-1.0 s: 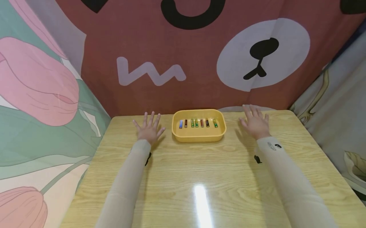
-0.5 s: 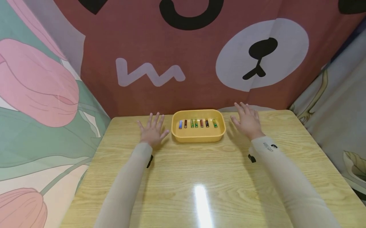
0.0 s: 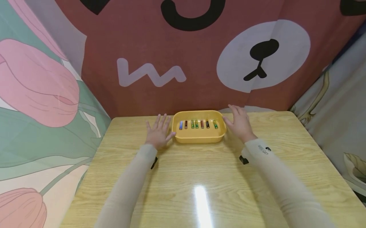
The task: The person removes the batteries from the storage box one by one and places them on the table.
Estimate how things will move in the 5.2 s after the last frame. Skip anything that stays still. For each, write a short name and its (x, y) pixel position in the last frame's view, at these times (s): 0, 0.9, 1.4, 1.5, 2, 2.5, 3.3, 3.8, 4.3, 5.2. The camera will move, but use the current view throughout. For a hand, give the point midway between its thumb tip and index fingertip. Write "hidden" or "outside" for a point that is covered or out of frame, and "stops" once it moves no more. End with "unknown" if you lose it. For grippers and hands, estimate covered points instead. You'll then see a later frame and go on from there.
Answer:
right hand: (228, 110) (211, 113) (200, 116) (198, 116) (193, 117) (188, 117) (183, 118) (182, 120) (181, 123) (182, 124)

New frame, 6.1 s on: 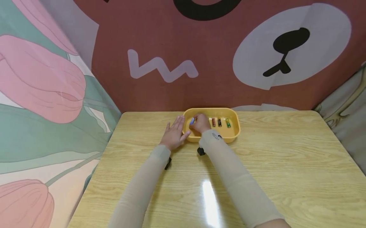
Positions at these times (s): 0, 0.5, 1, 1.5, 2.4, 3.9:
blue battery: (192, 121) (193, 119) (195, 119) (196, 119) (198, 118) (205, 118)
right hand: (193, 122) (193, 120) (195, 120) (196, 121) (198, 119) (206, 119)

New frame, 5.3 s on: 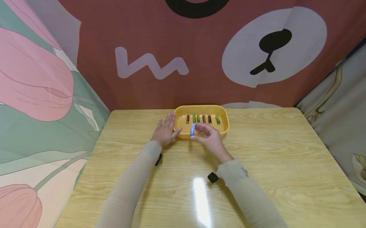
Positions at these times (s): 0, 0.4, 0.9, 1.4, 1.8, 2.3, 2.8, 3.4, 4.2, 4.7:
blue battery: (193, 130) (188, 137) (183, 144) (180, 148) (179, 150) (178, 151) stops
right hand: (194, 131) (189, 137) (185, 146) (182, 149) (180, 150) (178, 152) stops

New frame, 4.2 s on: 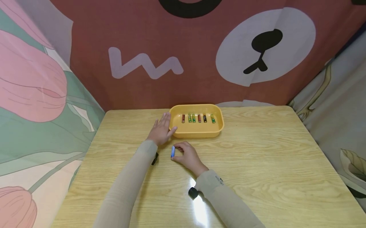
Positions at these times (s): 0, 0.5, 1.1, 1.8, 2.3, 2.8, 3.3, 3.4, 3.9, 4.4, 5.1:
right hand: (174, 152) (174, 152) (175, 151) (180, 146) (185, 137) (187, 123) (187, 113) (187, 111) (185, 109) (184, 111) (183, 114)

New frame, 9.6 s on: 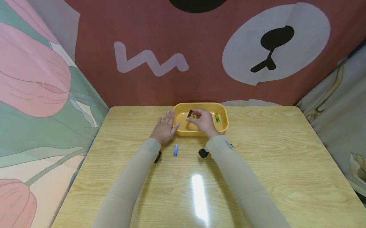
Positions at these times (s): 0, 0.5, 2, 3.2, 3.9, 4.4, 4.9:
dark red battery: (190, 114) (191, 114) (194, 120) (193, 131) (188, 141) (186, 144) (185, 146)
right hand: (190, 114) (192, 114) (195, 121) (194, 132) (189, 142) (187, 144) (186, 147)

